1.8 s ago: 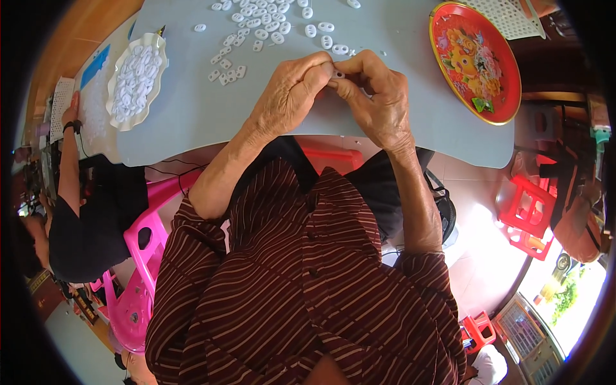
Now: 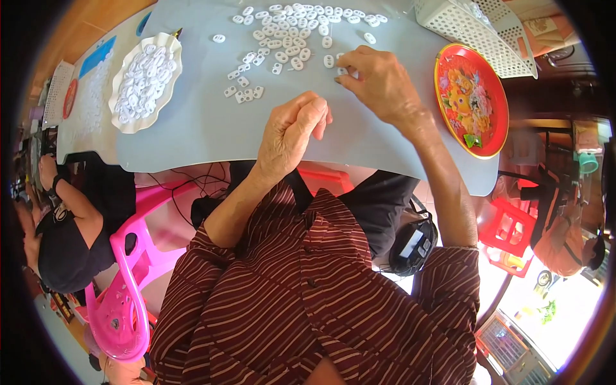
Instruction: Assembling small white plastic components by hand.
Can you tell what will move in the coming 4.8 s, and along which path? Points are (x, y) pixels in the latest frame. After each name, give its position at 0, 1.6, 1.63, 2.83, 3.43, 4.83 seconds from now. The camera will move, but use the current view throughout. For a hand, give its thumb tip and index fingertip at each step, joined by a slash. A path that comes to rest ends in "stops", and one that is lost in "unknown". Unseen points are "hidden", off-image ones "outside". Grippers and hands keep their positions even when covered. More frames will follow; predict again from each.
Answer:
white oval plastic shell: (343, 71) (342, 98) (347, 98) (331, 111) (336, 114) (348, 108)
left hand: (319, 100)/(321, 124) (338, 104)/(337, 109) (339, 104)/(339, 109) (322, 111)/(324, 112) (327, 113)/(328, 113) (348, 109)/(342, 106)
right hand: (350, 71)/(346, 64) (353, 98)/(346, 98) (355, 98)/(348, 99) (466, 85)/(464, 81) (453, 73)/(454, 72) (387, 94)/(386, 85)

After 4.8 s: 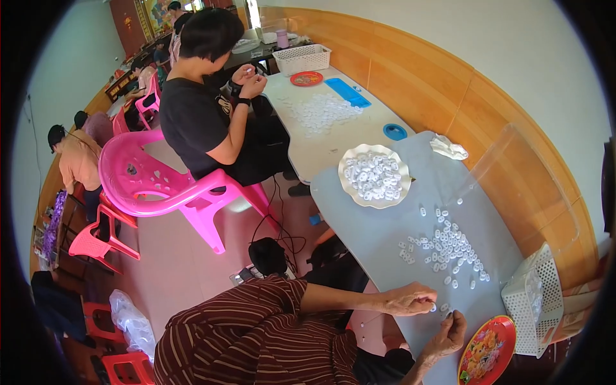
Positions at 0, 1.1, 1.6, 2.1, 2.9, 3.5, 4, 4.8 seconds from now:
white oval plastic shell: (432, 307) (431, 294) (440, 298) stops
tiny metal pin: (451, 311) (454, 319) (454, 318) (439, 302) hidden hidden hidden hidden
left hand: (430, 308)/(428, 304) (422, 296)/(423, 293) (422, 258)/(425, 253) (424, 295)/(428, 292) (434, 300)/(426, 309) (432, 304)/(424, 311) stops
right hand: (451, 317)/(455, 312) (448, 325)/(453, 321) (445, 325)/(451, 321) (433, 311)/(440, 305) (431, 309)/(435, 303) (440, 307)/(439, 304) (439, 308)/(438, 306) (440, 308)/(444, 305)

